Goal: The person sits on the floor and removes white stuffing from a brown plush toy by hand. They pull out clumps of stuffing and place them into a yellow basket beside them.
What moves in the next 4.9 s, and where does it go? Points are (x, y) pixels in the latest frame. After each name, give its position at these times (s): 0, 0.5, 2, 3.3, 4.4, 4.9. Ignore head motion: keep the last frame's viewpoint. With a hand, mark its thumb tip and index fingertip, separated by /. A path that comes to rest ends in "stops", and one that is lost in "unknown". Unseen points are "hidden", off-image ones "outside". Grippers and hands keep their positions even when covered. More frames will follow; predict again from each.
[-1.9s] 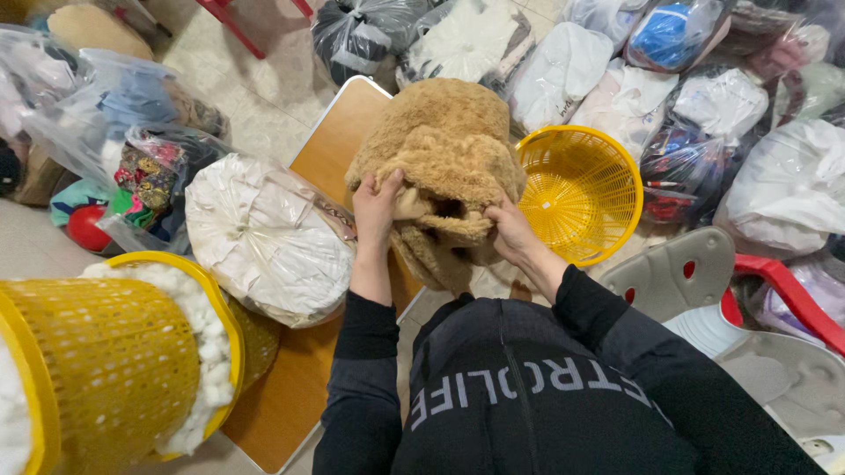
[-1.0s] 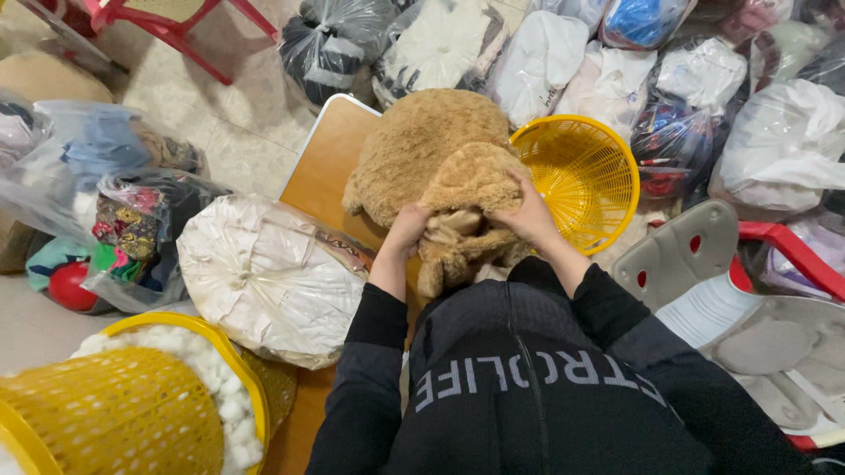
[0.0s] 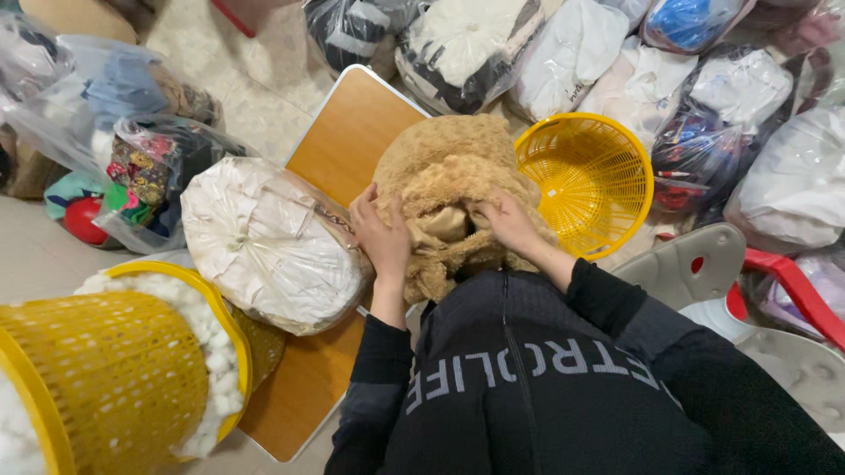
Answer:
brown plush toy: (449, 198) (459, 198) (436, 189) (444, 197) (429, 209) (430, 205)
left hand: (397, 200)/(375, 191) (444, 215)/(447, 217) (374, 261)/(388, 233) (416, 235)/(397, 230) (410, 238)/(402, 226) (437, 240)/(425, 230)
right hand: (480, 205)/(481, 190) (494, 235)/(508, 176) (463, 200)/(459, 189) (463, 217)/(472, 180) (448, 215)/(443, 217) (467, 196)/(457, 157)

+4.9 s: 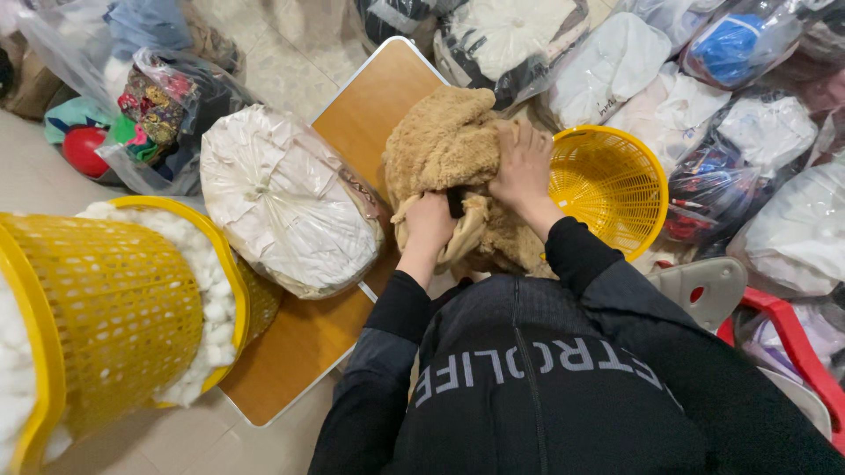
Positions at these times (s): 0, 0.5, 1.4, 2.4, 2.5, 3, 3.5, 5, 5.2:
brown plush toy: (458, 175) (457, 184) (464, 169) (489, 187) (490, 196) (531, 221) (609, 240) (715, 296) (721, 301)
white stuffing clump: hidden hidden hidden (467, 214) (458, 219) (466, 224) (548, 243) (673, 304) (661, 297)
left hand: (454, 214)/(443, 200) (463, 216)/(453, 186) (454, 207)/(451, 198) (463, 229)/(399, 199) (457, 221)/(386, 201) (452, 231)/(450, 222) (544, 240)/(550, 234) (677, 301)/(676, 287) (661, 291)/(666, 283)
right hand: (500, 177)/(503, 133) (483, 212)/(491, 181) (504, 221)/(488, 199) (483, 239)/(493, 193) (487, 246)/(497, 197) (540, 276)/(573, 236) (638, 307)/(667, 285) (710, 358)/(721, 345) (724, 362)/(736, 344)

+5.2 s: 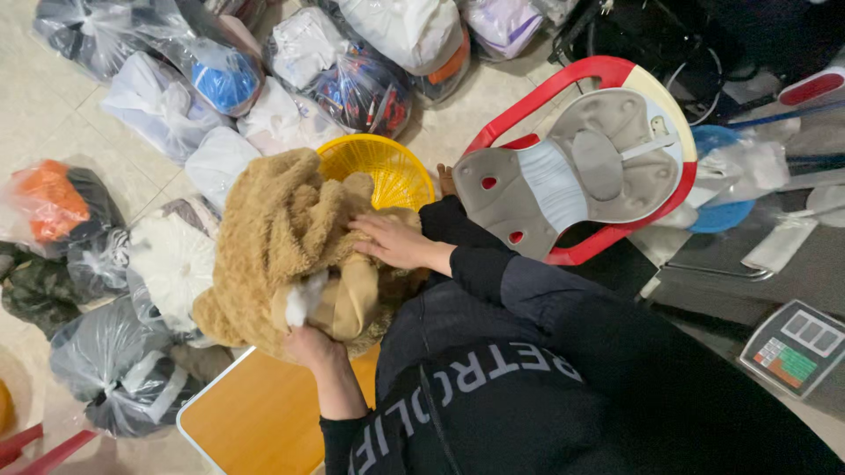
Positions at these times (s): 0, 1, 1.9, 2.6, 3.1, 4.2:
brown plush toy: (301, 253) (304, 213) (374, 77) (376, 74) (387, 45) (443, 152)
white stuffing clump: (305, 298) (324, 253) (376, 111) (382, 99) (390, 89) (402, 174)
left hand: (294, 307)/(292, 294) (310, 258)/(316, 240) (367, 124)/(373, 107) (379, 110)/(380, 93) (392, 103)/(382, 87) (399, 186)/(397, 178)
right hand: (358, 248)/(351, 224) (366, 196)/(353, 149) (379, 42)/(374, 23) (390, 26)/(382, 10) outside (461, 128)/(451, 130)

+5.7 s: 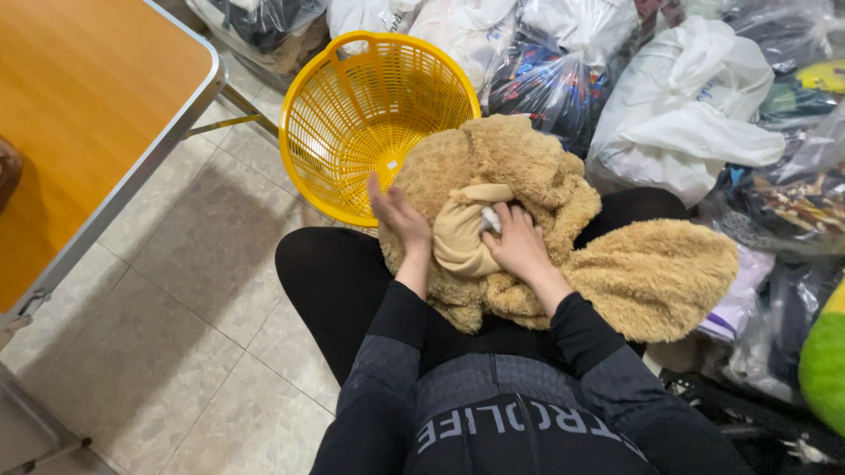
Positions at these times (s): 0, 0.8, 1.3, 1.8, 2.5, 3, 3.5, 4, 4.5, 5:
brown plush toy: (508, 224) (511, 221) (500, 219) (500, 222) (488, 226) (492, 232) (487, 235) (484, 244) stops
yellow plastic basket: (376, 128) (380, 95) (379, 34) outside (366, 66) (368, 96) (365, 108) stops
white stuffing clump: (491, 218) (512, 210) (499, 206) (486, 203) (469, 200) (473, 214) (466, 226) (475, 241) (472, 239) (448, 243)
left hand: (397, 190)/(376, 179) (370, 197)/(345, 193) (340, 137)/(320, 132) (330, 118)/(306, 113) (364, 180)/(351, 178) (373, 207)/(346, 224) (459, 222)/(458, 202) (454, 242)/(466, 218) (467, 258)/(458, 236) (460, 253)/(443, 233)
right hand: (484, 236)/(496, 208) (502, 232)/(519, 213) (488, 224)/(502, 217) (499, 220)/(505, 226) (457, 223)/(475, 205) (456, 233)/(471, 234) (456, 247)/(466, 225) (483, 263)/(483, 260) (507, 216)/(503, 192) (489, 213)/(488, 218)

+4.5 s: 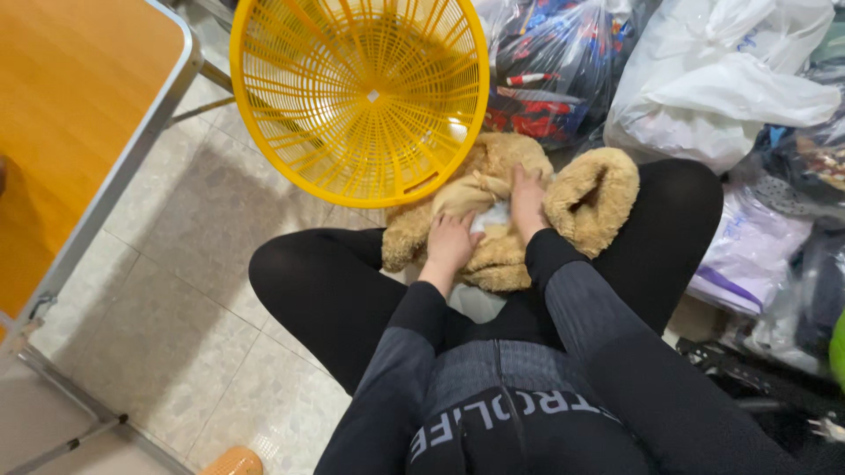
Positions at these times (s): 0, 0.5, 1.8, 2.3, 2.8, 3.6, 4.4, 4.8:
brown plush toy: (499, 218) (500, 218) (496, 214) (493, 213) (491, 217) (506, 207) (473, 203) (479, 206)
white stuffing clump: (488, 219) (462, 224) (413, 144) stops
small white stuffing clump: hidden hidden hidden hidden (433, 190) (381, 150) stops
left hand: (482, 235)/(473, 211) (475, 229)/(456, 206) (426, 184)/(395, 175) (464, 218)/(453, 182) (433, 196)/(437, 177) (479, 189)/(474, 188) (425, 168)/(422, 185) (432, 179)/(422, 186)
right hand: (526, 187)/(522, 160) (507, 184)/(505, 190) (503, 217)/(499, 217) (480, 204)/(474, 200) (473, 197)/(479, 164) (533, 228)/(561, 164) (477, 185)/(497, 166) (507, 207)/(493, 187)

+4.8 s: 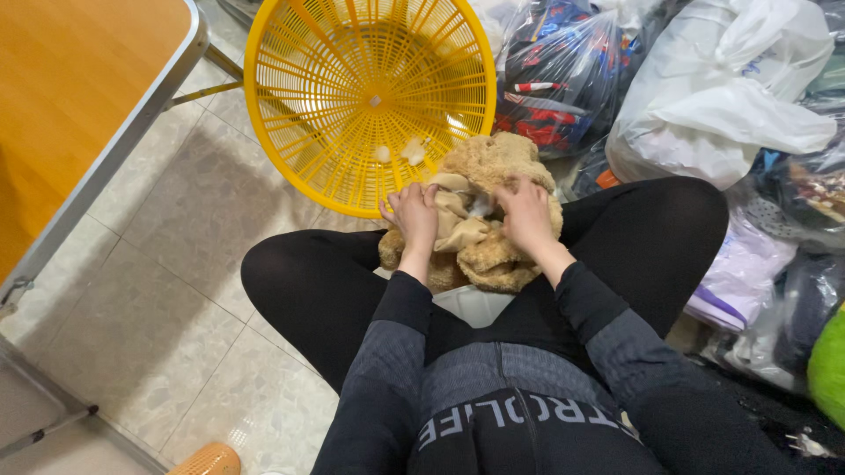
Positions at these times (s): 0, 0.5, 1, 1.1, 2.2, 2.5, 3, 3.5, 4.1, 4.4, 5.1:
white stuffing clump: (479, 207) (484, 205) (488, 203) (481, 200) (470, 203) (448, 187) (414, 163) (414, 156) stops
left hand: (435, 187)/(425, 194) (489, 219)/(481, 201) (480, 206)/(474, 210) (474, 204)/(468, 205) (454, 213)/(455, 202) (436, 197)/(428, 189) (429, 191)/(410, 171) (465, 219)/(462, 201) stops
right hand: (510, 217)/(496, 197) (507, 222)/(504, 194) (505, 222)/(502, 197) (504, 217)/(498, 202) (486, 217)/(493, 209) (469, 198)/(478, 197) (474, 198)/(472, 192) (496, 223)/(497, 223) (482, 239)/(481, 234) (484, 252)/(482, 238) (492, 232)/(493, 223)

